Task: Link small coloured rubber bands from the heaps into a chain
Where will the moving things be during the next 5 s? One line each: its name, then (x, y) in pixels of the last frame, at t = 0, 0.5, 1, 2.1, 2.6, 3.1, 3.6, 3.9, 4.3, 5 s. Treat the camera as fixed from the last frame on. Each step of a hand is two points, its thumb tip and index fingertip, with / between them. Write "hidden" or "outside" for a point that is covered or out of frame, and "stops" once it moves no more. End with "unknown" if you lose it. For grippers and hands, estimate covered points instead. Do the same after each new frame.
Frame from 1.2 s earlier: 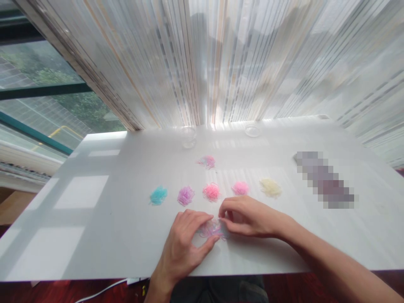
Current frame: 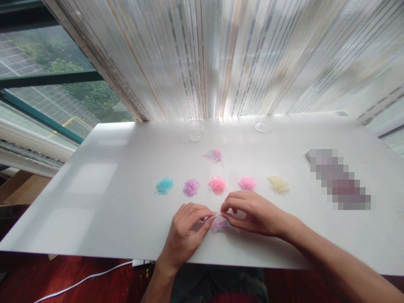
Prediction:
small pink rubber band: hidden hidden hidden hidden (213, 211) (216, 183) (249, 182) hidden hidden hidden
small yellow rubber band: hidden hidden hidden hidden (222, 212) (246, 189) (268, 166) hidden hidden hidden
left hand: (212, 217)/(215, 216) (211, 216)/(214, 217) (210, 216)/(212, 217) (209, 215)/(211, 215) (208, 208)/(211, 210) (213, 184)/(215, 184) (242, 181)/(245, 183) (246, 177)/(249, 181) (241, 174)/(244, 177) (210, 219)/(215, 213)
right hand: (225, 216)/(225, 218) (227, 214)/(228, 218) (226, 212)/(227, 215) (223, 216)/(224, 215) (228, 211)/(229, 217) (236, 214)/(244, 221) (269, 168)/(274, 176) (267, 168)/(271, 176) (266, 169)/(267, 175) (232, 215)/(226, 212)

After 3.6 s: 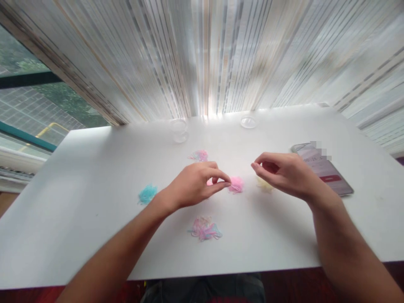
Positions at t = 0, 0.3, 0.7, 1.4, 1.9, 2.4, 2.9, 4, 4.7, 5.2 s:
left hand: (226, 183)/(229, 186) (231, 178)/(235, 182) (226, 175)/(229, 178) (194, 228)/(199, 221) (196, 222)/(202, 216) (195, 223)/(200, 222) (198, 227)/(202, 226) (196, 233)/(201, 229) (197, 233)/(200, 226) (197, 238)/(203, 235)
right hand: (252, 167)/(258, 175) (250, 168)/(256, 175) (250, 168)/(252, 174) (217, 221)/(211, 218) (211, 216)/(204, 215) (211, 218)/(207, 217) (207, 227)/(205, 231) (209, 232)/(208, 236) (213, 228)/(212, 233) (209, 235)/(206, 241)

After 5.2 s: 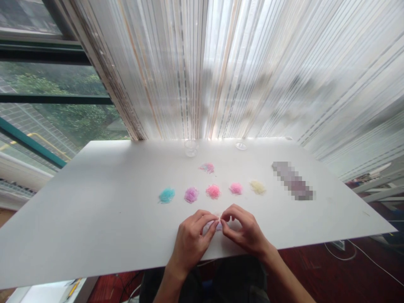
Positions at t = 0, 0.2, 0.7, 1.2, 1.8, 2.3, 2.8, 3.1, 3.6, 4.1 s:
small yellow rubber band: hidden hidden hidden hidden (227, 218) (267, 184) (263, 185) hidden hidden hidden
left hand: (216, 222)/(219, 221) (215, 222)/(219, 221) (216, 222)/(219, 220) (215, 221)/(219, 218) (215, 220)/(218, 220) (211, 217)/(213, 216) (209, 214)/(211, 214) (209, 213)/(212, 213) (210, 217)/(216, 214) (211, 224)/(214, 221)
right hand: (224, 220)/(223, 223) (224, 222)/(223, 222) (225, 220)/(225, 224) (224, 219)/(223, 220) (232, 216)/(232, 219) (269, 183)/(268, 186) (265, 183)/(265, 186) (269, 183)/(269, 187) (234, 217)/(230, 214) (225, 222)/(223, 224)

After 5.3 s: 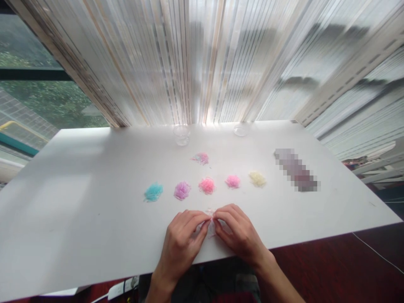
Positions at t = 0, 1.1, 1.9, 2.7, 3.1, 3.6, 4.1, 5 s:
small coral rubber band: hidden hidden hidden hidden hidden hidden (214, 197) (205, 175)
left hand: (207, 221)/(211, 220) (203, 219)/(205, 220) (205, 223)/(209, 221) (205, 221)/(209, 219) (205, 222)/(208, 219) (207, 222)/(208, 220) (206, 197)/(210, 199) (198, 178)/(203, 178)
right hand: (217, 219)/(213, 222) (226, 226)/(223, 230) (217, 219)/(213, 218) (218, 221)/(215, 215) (217, 221)/(215, 216) (219, 219)/(217, 218) (222, 216)/(220, 218) (225, 213)/(221, 215)

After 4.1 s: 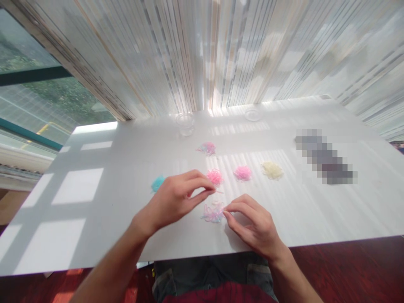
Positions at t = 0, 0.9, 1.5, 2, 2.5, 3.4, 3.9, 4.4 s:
small coral rubber band: (218, 191) (209, 167) hidden hidden hidden hidden hidden hidden
left hand: (210, 192)/(214, 193) (202, 171)/(207, 170) (209, 223)/(212, 217) (206, 221)/(212, 222) (209, 220)/(213, 218) (209, 218)/(214, 214) stops
right hand: (228, 212)/(226, 213) (231, 207)/(227, 210) (225, 224)/(219, 221) (223, 221)/(219, 221) (222, 218)/(218, 211) (226, 216)/(222, 215) stops

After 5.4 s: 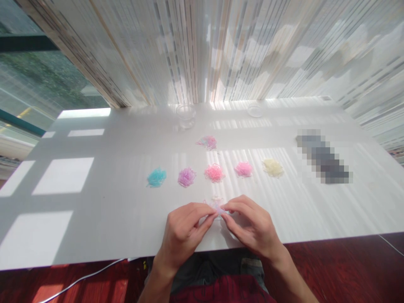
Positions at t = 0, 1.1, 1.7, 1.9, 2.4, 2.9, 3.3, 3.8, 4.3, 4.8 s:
small pink rubber band: hidden hidden hidden (222, 210) (251, 169) (250, 171) hidden hidden hidden hidden
left hand: (213, 215)/(216, 214) (213, 214)/(214, 215) (209, 214)/(212, 213) (209, 214)/(212, 213) (209, 213)/(211, 209) (208, 211)/(213, 210) (213, 215)/(218, 211) (211, 212)/(216, 211) (216, 214)/(220, 208) (203, 210)/(210, 199)
right hand: (225, 214)/(223, 210) (227, 211)/(225, 212) (227, 212)/(225, 212) (228, 212)/(226, 213) (255, 170)/(255, 171) (256, 172)/(256, 171) (237, 213)/(232, 209) (231, 212)/(227, 215) (232, 210)/(229, 212) (234, 202)/(230, 200)

